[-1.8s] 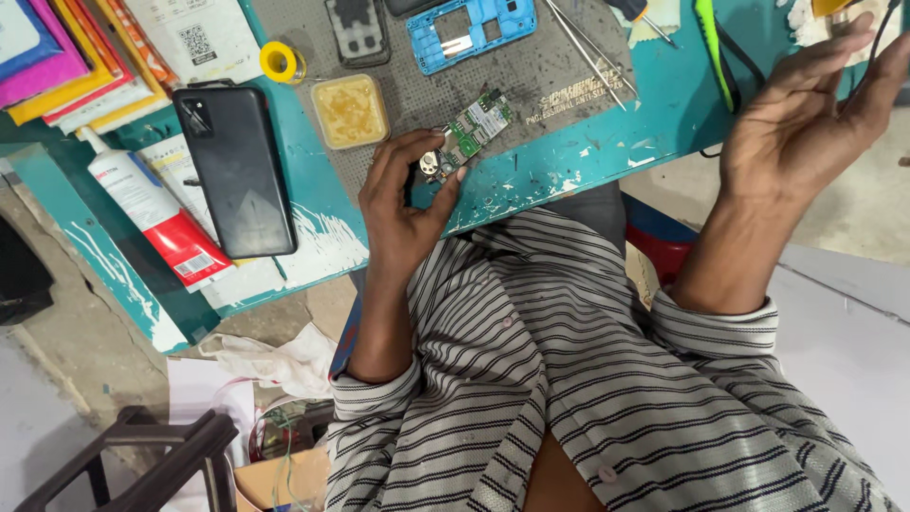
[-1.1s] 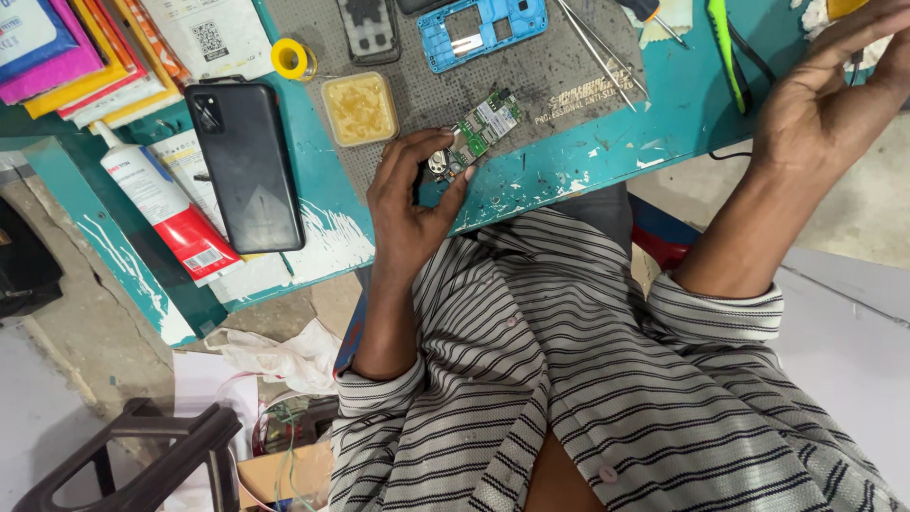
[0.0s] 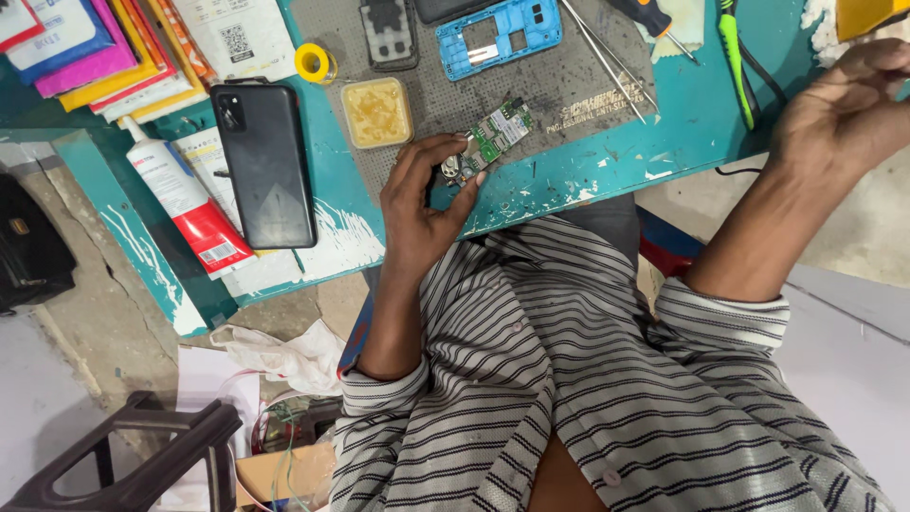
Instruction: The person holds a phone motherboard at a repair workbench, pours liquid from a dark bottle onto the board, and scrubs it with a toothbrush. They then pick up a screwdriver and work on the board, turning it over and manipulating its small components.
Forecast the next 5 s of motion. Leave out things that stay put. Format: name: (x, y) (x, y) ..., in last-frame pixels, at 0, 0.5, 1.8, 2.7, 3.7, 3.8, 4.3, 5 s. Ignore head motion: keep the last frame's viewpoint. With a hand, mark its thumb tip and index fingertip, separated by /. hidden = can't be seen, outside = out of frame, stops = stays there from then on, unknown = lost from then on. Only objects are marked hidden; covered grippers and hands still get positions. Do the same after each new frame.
yellow-handled soldering iron: hidden hidden (571, 176) (558, 171) (552, 173) (551, 173) (546, 173) (555, 173)
left hand: (479, 178)/(461, 144) (480, 178)/(462, 143) (479, 174)/(465, 143) (487, 180)/(473, 162) stops

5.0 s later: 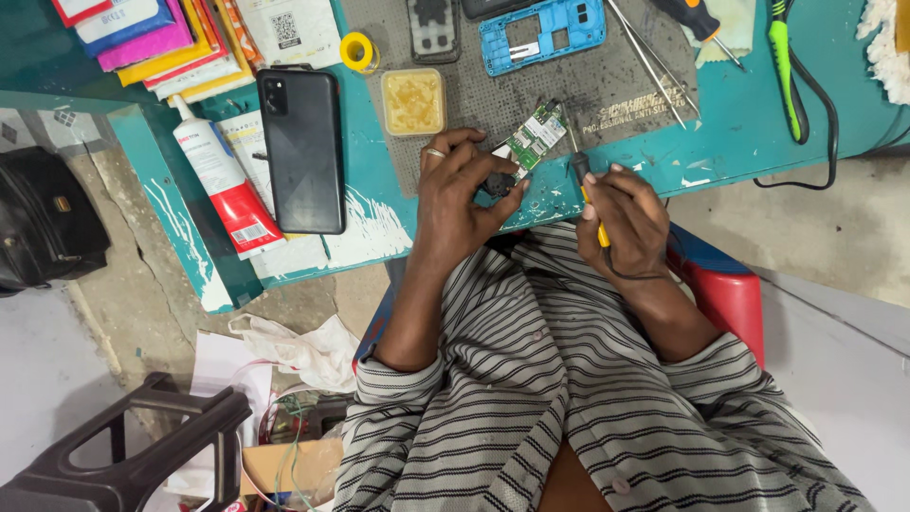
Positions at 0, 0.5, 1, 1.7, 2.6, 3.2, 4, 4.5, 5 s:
yellow-handled soldering iron: (586, 179) (579, 177) (609, 179) (597, 183) (592, 180) (588, 177) (579, 175) stops
left hand: (523, 186)/(510, 166) (524, 186)/(510, 158) (528, 172)/(506, 132) (531, 176)/(504, 139) (537, 178)/(506, 144) (539, 177)/(508, 142) (533, 179)/(510, 141) stops
right hand: (591, 199)/(586, 178) (575, 195)/(579, 177) (603, 190)/(615, 185) (596, 194)/(607, 193) (595, 189)/(592, 181) (586, 187)/(586, 178) (574, 188)/(576, 182) stops

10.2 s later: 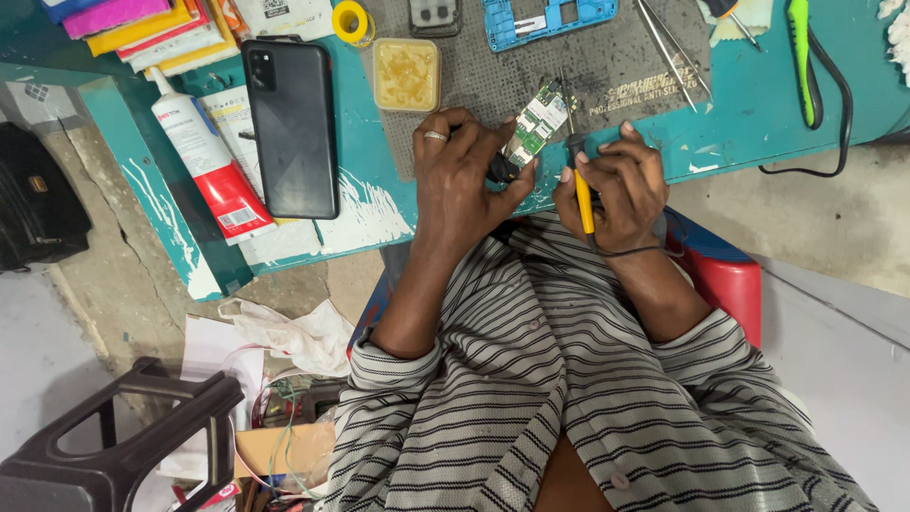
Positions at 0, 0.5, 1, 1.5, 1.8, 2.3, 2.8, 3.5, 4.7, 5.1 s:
yellow-handled soldering iron: (577, 158) (578, 157) (577, 157) (578, 157) (580, 157) (592, 154) stops
left hand: (530, 162)/(505, 122) (529, 163)/(507, 121) (530, 162)/(505, 122) (530, 161)/(508, 121) (532, 162)/(510, 123) (540, 157)/(522, 114) stops
right hand: (571, 166)/(577, 161) (571, 165)/(578, 164) (570, 165)/(579, 165) (572, 165)/(581, 166) (574, 164)/(582, 164) (587, 159)/(592, 153) (590, 157)/(600, 154) (585, 162)/(596, 143) (584, 157)/(591, 150) (585, 152)/(601, 153)

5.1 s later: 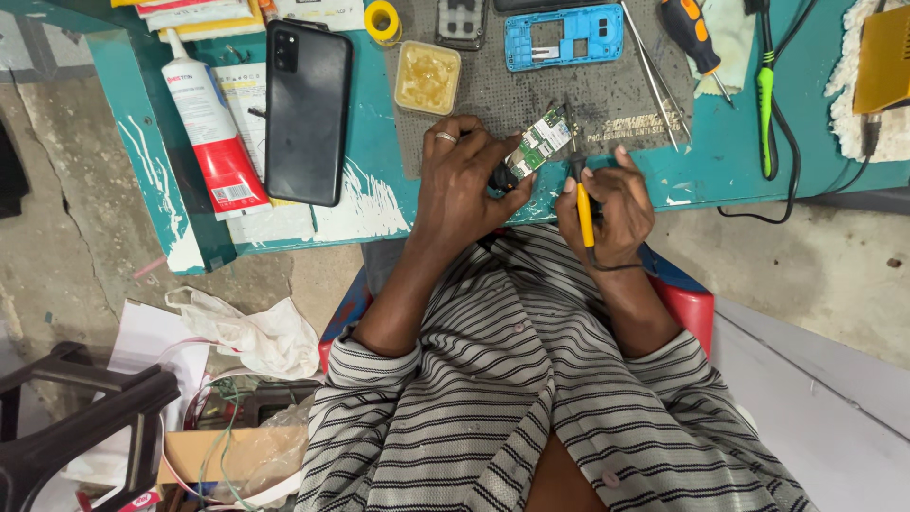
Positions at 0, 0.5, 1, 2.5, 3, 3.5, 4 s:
yellow-handled soldering iron: (579, 178) (576, 174) (588, 186) (631, 176) (581, 195) (575, 198) (572, 194)
left hand: (528, 179)/(514, 134) (528, 179)/(514, 134) (533, 177)/(518, 123) (575, 203)/(559, 113) (511, 182)/(469, 108) (511, 187)/(474, 113) (512, 186)/(478, 112)
right hand: (570, 177)/(585, 180) (570, 179)/(580, 184) (581, 185)/(593, 185) (617, 182)/(636, 176) (582, 206)/(598, 204) (575, 209)/(584, 211) (572, 208)/(579, 208)

